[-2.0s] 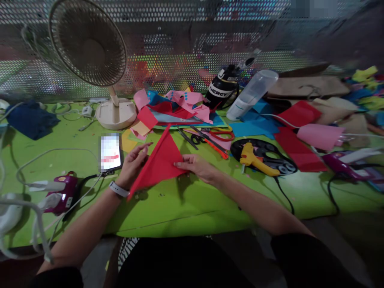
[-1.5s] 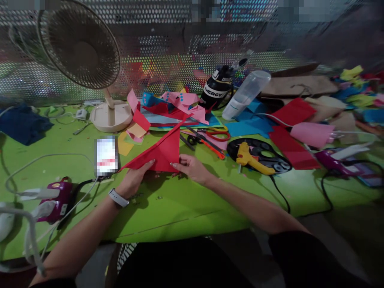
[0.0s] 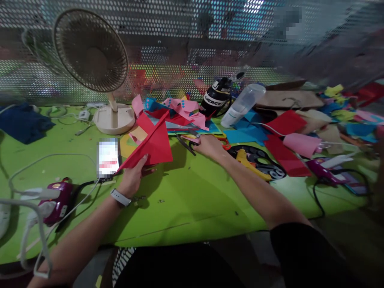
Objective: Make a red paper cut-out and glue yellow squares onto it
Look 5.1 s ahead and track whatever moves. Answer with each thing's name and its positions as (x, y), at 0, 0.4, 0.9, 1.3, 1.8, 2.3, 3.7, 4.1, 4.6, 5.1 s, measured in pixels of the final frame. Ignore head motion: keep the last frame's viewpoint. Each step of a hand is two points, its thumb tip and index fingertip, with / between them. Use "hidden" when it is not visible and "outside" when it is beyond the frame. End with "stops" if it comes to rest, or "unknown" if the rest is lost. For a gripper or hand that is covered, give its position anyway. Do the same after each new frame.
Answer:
black scissors: (191, 142) (199, 147) (192, 165) (183, 168) stops
right hand: (195, 147)/(198, 143) (203, 151)/(208, 155) (191, 171)/(194, 169) (182, 179)/(187, 176) (183, 180)/(187, 179) (183, 178)/(187, 179) (183, 174)/(188, 177) stops

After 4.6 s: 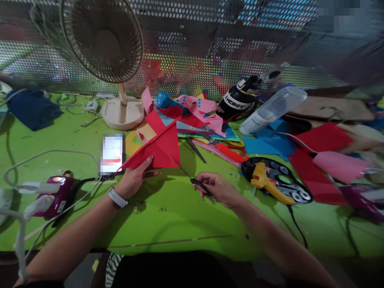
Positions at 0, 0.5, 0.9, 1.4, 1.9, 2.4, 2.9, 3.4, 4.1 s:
red folded paper: (161, 150) (163, 151) (167, 154) (167, 155) (170, 157) (175, 160) (177, 161) stops
left hand: (153, 158)/(153, 157) (153, 160)/(155, 158) (156, 164)/(160, 164) (156, 164)/(160, 163) (162, 166)/(165, 168) (165, 168)/(167, 175) (165, 172)/(168, 177) (167, 172)/(170, 181) (169, 190)/(173, 186)

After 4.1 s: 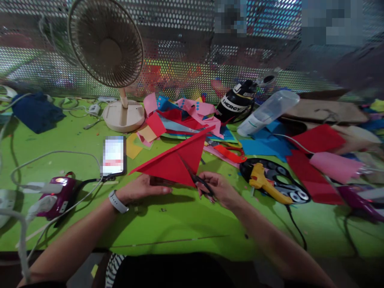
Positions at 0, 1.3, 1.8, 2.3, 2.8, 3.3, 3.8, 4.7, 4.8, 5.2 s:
red folded paper: (179, 162) (174, 177) (174, 176) (174, 177) (174, 177) (174, 177) (174, 177) (171, 172) (173, 176) (175, 186)
black scissors: (196, 178) (193, 190) (193, 190) (194, 190) (194, 191) (194, 191) (194, 191) (202, 168) (202, 167) (207, 165)
left hand: (169, 189)/(172, 186) (163, 171)/(165, 172) (163, 172)/(164, 172) (163, 172)/(165, 171) (163, 172)/(165, 172) (163, 171)/(164, 171) (164, 172)/(164, 172) (159, 166)/(159, 162) (162, 169)/(161, 167) (166, 175)/(166, 174)
right hand: (195, 184)/(199, 187) (191, 197)/(199, 198) (192, 196)/(200, 198) (192, 195)/(200, 198) (191, 198)/(199, 198) (190, 200)/(198, 198) (190, 200)/(197, 198) (204, 173)/(209, 172) (205, 173)/(210, 173) (207, 171)/(211, 169)

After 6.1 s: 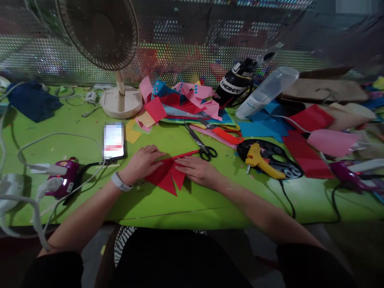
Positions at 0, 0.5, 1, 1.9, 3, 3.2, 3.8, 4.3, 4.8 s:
left hand: (163, 161)/(166, 157) (161, 162)/(165, 160) (163, 162)/(165, 162) (161, 166)/(165, 163) (179, 191)/(172, 180) (180, 191)/(172, 180) (180, 192)/(171, 181) (181, 192)/(171, 179) (182, 194)/(172, 177)
right hand: (184, 172)/(174, 169) (177, 168)/(180, 172) (174, 167)/(179, 171) (174, 165)/(178, 169) stops

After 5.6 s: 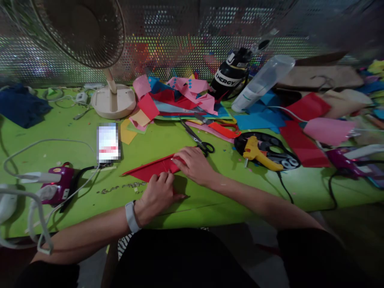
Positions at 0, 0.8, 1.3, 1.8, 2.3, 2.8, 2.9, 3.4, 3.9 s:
left hand: (184, 197)/(172, 178) (184, 196)/(171, 181) (183, 196)/(170, 180) (184, 201)/(173, 178) (183, 201)/(172, 177) (168, 168)/(162, 154) (160, 167)/(157, 155) (151, 169)/(155, 161) (154, 174)/(158, 162)
right hand: (173, 162)/(173, 159) (177, 183)/(168, 168) (177, 186)/(168, 168) (181, 189)/(177, 164) (182, 188)/(178, 169) (181, 192)/(176, 170) (178, 197)/(171, 177) (173, 182)/(167, 177) (173, 176)/(168, 174)

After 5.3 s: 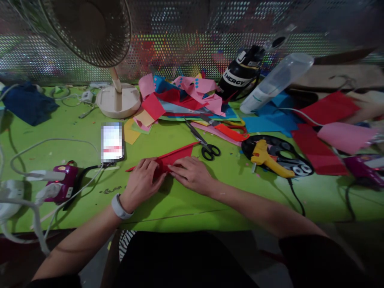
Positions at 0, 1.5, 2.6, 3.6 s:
left hand: (165, 173)/(160, 169) (156, 178)/(166, 171) (166, 185)/(168, 170) (170, 188)/(167, 170)

